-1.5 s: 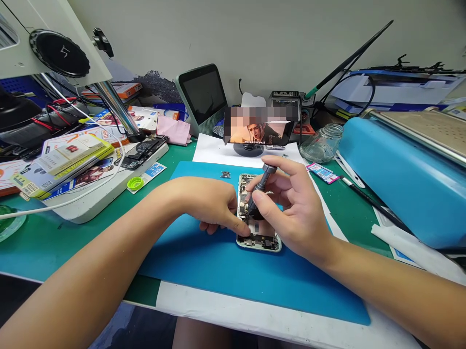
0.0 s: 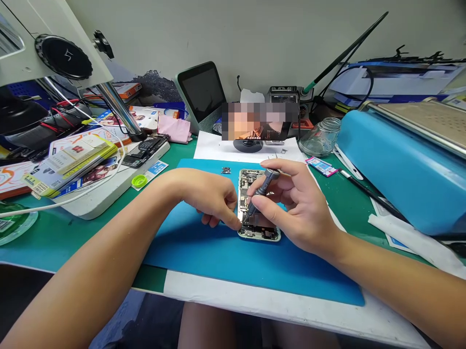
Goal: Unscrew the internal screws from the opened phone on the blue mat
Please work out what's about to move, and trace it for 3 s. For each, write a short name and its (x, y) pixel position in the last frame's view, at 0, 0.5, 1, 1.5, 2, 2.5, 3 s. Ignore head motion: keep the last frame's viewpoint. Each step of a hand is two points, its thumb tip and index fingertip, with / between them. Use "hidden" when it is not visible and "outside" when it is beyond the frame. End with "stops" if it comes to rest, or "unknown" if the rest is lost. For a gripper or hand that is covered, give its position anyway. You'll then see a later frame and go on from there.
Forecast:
grey precision screwdriver: (260, 193) (260, 194) (259, 195) (261, 191) (267, 185) (312, 151) (301, 181)
left hand: (242, 230)/(222, 223) (243, 233)/(222, 223) (244, 226)/(222, 224) (244, 226)/(222, 223) (248, 222)/(221, 222) (246, 218)/(223, 222) (247, 217)/(225, 220)
right hand: (254, 198)/(260, 169) (253, 198)/(258, 170) (253, 200)/(257, 172) (254, 196)/(259, 168) (259, 189)/(267, 163) (303, 159)/(291, 154) (307, 174)/(291, 183)

